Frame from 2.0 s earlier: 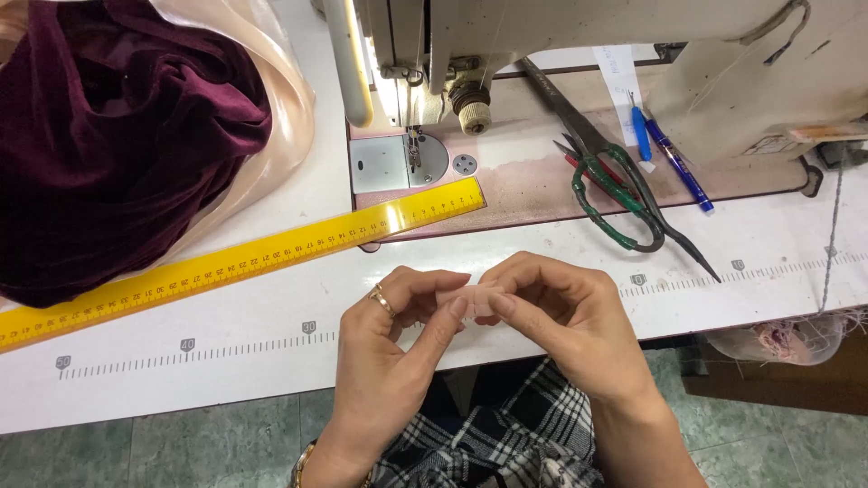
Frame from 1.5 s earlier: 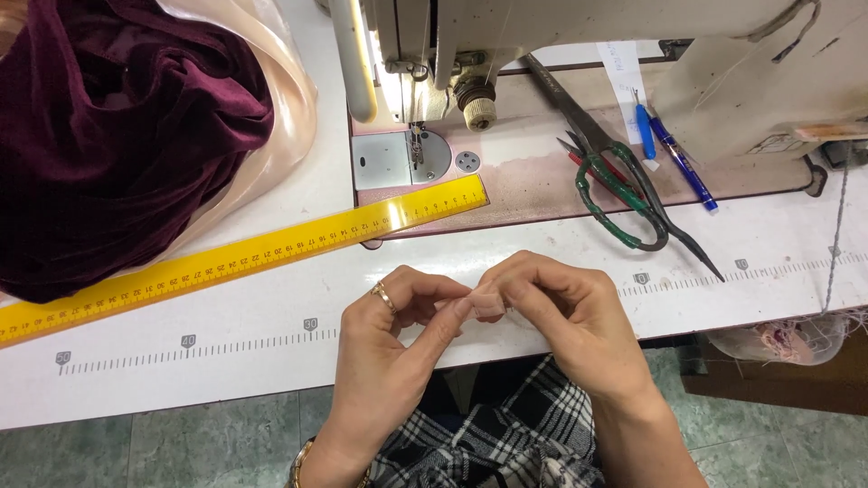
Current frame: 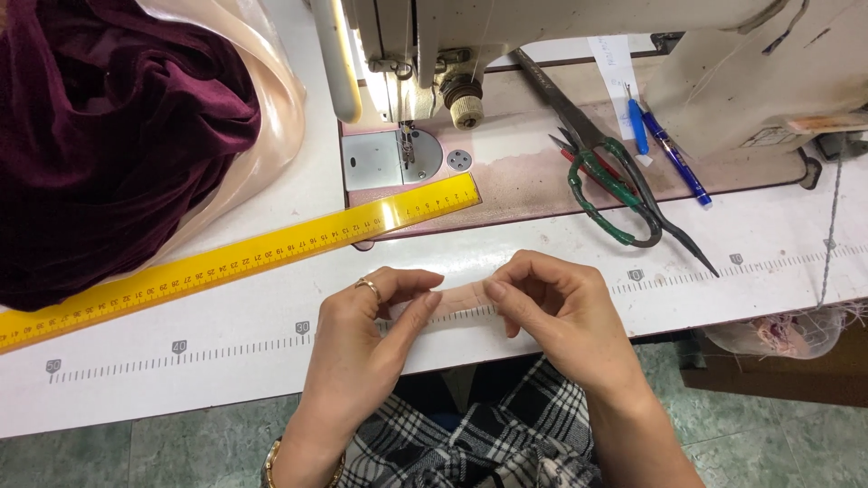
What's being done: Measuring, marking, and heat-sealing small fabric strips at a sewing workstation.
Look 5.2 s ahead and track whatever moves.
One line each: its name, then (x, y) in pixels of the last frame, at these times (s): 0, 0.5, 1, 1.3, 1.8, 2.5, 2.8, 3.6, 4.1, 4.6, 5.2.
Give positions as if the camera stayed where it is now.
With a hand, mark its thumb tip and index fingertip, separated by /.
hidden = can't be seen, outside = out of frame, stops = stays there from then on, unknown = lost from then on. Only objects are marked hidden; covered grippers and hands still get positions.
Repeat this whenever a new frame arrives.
small pale pink fabric strip: (460, 297) (461, 296) (461, 302) (474, 287) (485, 281) (469, 301) (475, 301) (501, 306) (466, 284) (425, 280) (425, 269)
dark blue pen: (674, 156) (674, 156) (674, 156) (674, 156) (674, 156) (674, 156) (674, 156) (674, 156) (674, 156) (669, 137) (772, 169)
left hand: (437, 298)/(442, 283) (428, 302)/(436, 283) (430, 299)/(443, 281) (452, 296)/(447, 271) (471, 302)/(473, 296) (458, 295)/(458, 301) (475, 320)/(468, 260) (484, 301)/(496, 288) (456, 292)/(456, 267) (419, 280)/(439, 247) (358, 240)/(341, 209)
right hand: (487, 285)/(490, 301) (492, 284)/(495, 299) (486, 304)/(486, 312) (501, 283)/(497, 294) (477, 309)/(471, 308) (481, 307)/(473, 301) (486, 306)/(486, 311) (534, 301)/(543, 300) (668, 155)/(652, 156) (680, 159)/(685, 163) (759, 195)/(758, 177)

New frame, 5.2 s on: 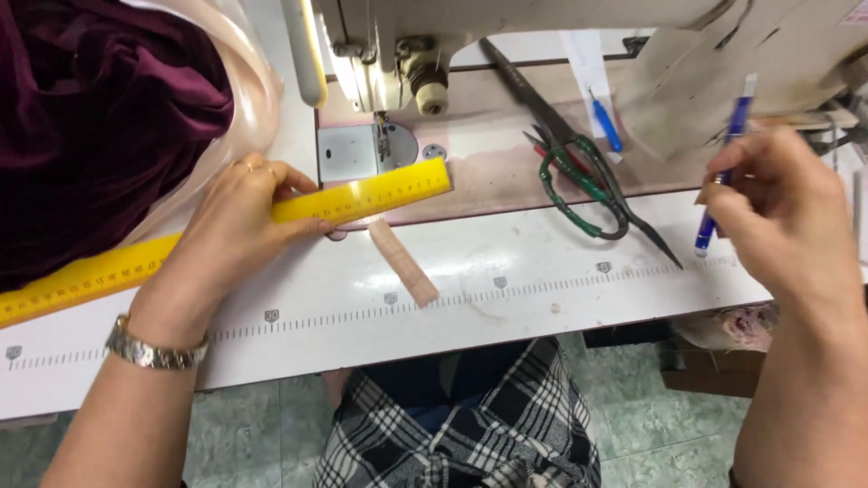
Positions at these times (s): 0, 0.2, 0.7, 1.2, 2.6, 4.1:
long yellow ruler: (170, 253) (158, 249) (214, 411) (218, 397) (230, 401) (230, 406)
dark blue pen: (726, 163) (732, 174) (537, 238) (511, 263) (504, 261) (485, 286)
left hand: (332, 229)/(317, 198) (318, 205)/(295, 192) (315, 351)/(323, 302) (312, 357)/(322, 307) (313, 365)/(320, 315) (318, 366)/(322, 319)
right hand: (716, 189)/(714, 171) (717, 194)/(699, 180) (540, 239)/(514, 235) (492, 261)/(489, 270) (483, 262)/(482, 274) (463, 292)/(461, 295)

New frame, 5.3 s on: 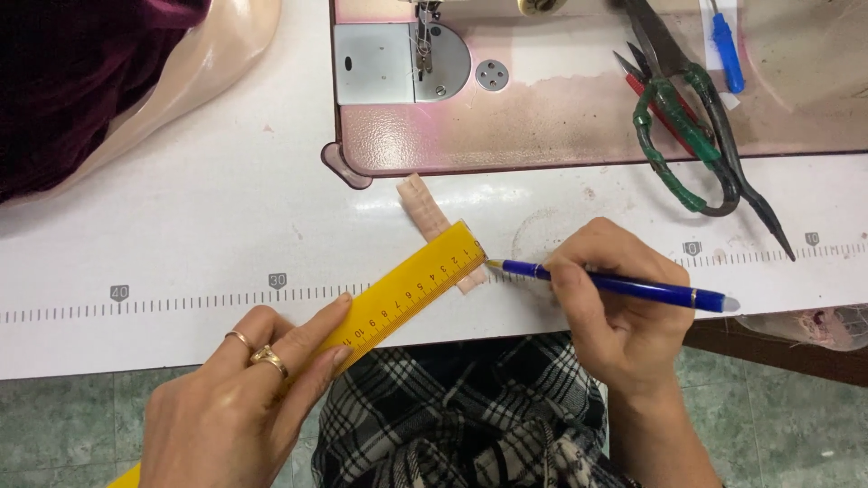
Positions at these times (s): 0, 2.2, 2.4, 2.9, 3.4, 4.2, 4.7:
small pale pink fabric strip: (431, 220) (431, 220) (431, 220) (431, 220) (432, 232) (460, 239) (460, 239)
long yellow ruler: (231, 422) hidden hidden (688, 356) (755, 372) (765, 386) (767, 361)
dark blue pen: (610, 283) (542, 393) (571, 428) (702, 307) (778, 348) (749, 363) (754, 348)
right hand: (559, 257)/(551, 278) outside/(445, 378) outside/(449, 412) (600, 362)/(640, 261) (702, 402)/(715, 304) (702, 398)/(703, 327) (713, 382)/(714, 311)

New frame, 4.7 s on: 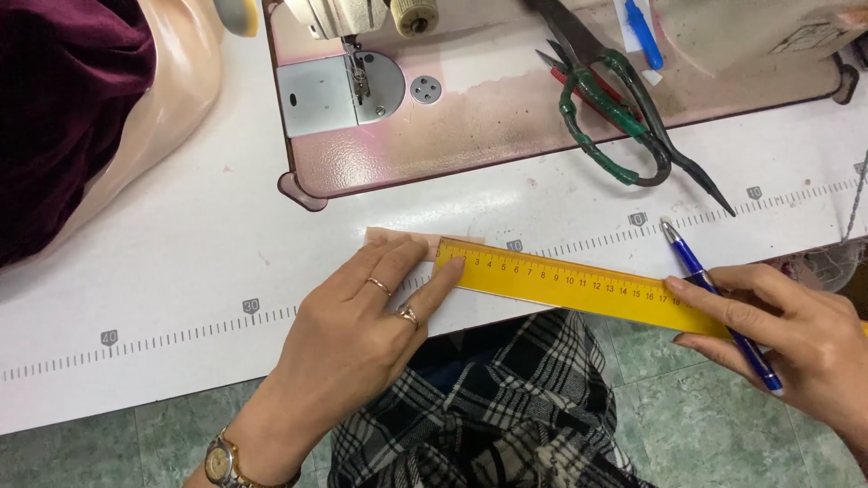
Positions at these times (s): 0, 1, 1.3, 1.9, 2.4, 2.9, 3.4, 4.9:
long yellow ruler: (732, 317) (727, 313) (726, 312) (722, 310) (721, 309) (724, 307) (698, 325) (698, 325)
dark blue pen: (722, 306) (720, 302) (718, 301) (715, 299) (714, 299) (737, 295) (534, 203) (422, 176)
left hand: (424, 290)/(455, 259) (430, 294)/(455, 263) (427, 289)/(455, 260) (430, 287)/(456, 260) (429, 286)/(454, 257) (421, 285)/(452, 258) (490, 316)/(457, 264) (504, 307)/(465, 269)
right hand: (691, 346)/(677, 277) (699, 342)/(682, 271) (695, 342)/(680, 273) (692, 340)/(677, 274) (693, 343)/(676, 271) (707, 338)/(696, 263) (497, 222)/(467, 211) (409, 227)/(408, 227)

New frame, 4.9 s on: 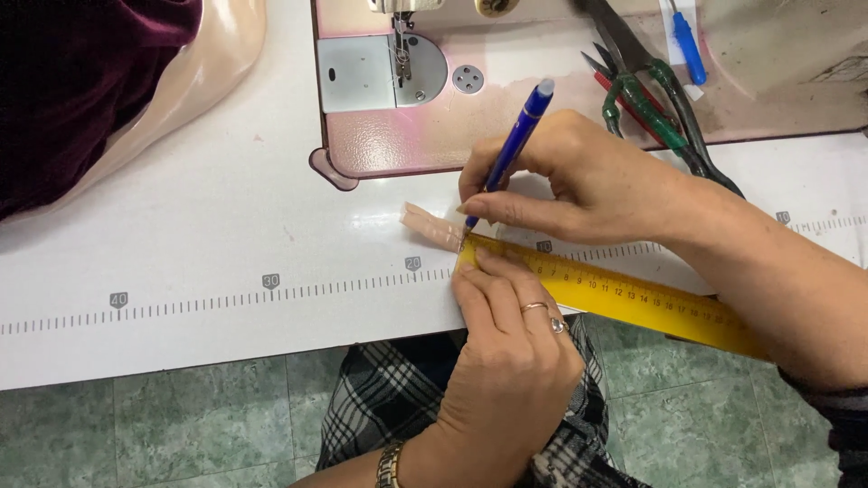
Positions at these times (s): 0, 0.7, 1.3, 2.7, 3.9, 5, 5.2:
small pale pink fabric strip: (449, 235) (449, 235) (449, 235) hidden (448, 239) (401, 194) (383, 192)
long yellow ruler: (746, 335) (746, 335) (775, 352) outside hidden hidden hidden
dark blue pen: (509, 156) (709, 233) (853, 383) outside (712, 73) stops
left hand: (548, 306)/(506, 264) (536, 306)/(512, 256) (470, 284)/(466, 244) (446, 237)/(453, 225) (425, 205)/(404, 197) (363, 167)/(328, 158) (366, 159)/(332, 164)
right hand: (465, 213)/(459, 213) (635, 243)/(601, 227) (807, 386)/(807, 338) outside (517, 130)/(500, 133) (448, 73)/(431, 86) (481, 58)/(491, 64)

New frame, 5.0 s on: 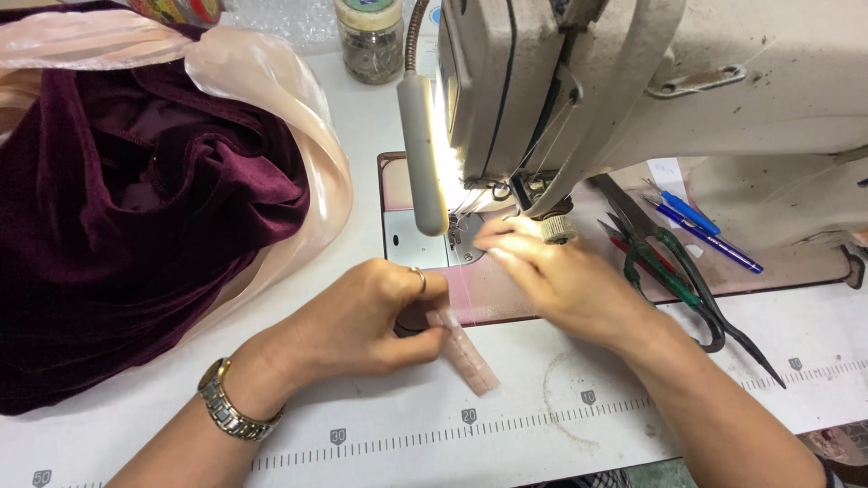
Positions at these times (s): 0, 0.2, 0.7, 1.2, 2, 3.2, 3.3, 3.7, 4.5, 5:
small pale pink fabric strip: (462, 351) (442, 343) (446, 351) (448, 352) (445, 326) (449, 295) (447, 293) (453, 264) (464, 282) (461, 274)
left hand: (435, 333)/(409, 329) (433, 321)/(404, 325) (430, 323)/(400, 331) (417, 326)/(384, 315) (429, 314)/(401, 327) (432, 288)/(405, 301) (435, 288)/(405, 301) (433, 253)/(411, 226) (468, 289)/(469, 274) (469, 292)/(461, 289)
right hand: (500, 252)/(480, 252) (524, 238)/(528, 236) (527, 252)/(528, 272) (557, 244)/(548, 243) (500, 255)/(497, 241) (543, 258)/(544, 262) (475, 301)/(453, 281) (473, 290)/(472, 298) (472, 298)/(458, 292) (467, 296)/(461, 296)

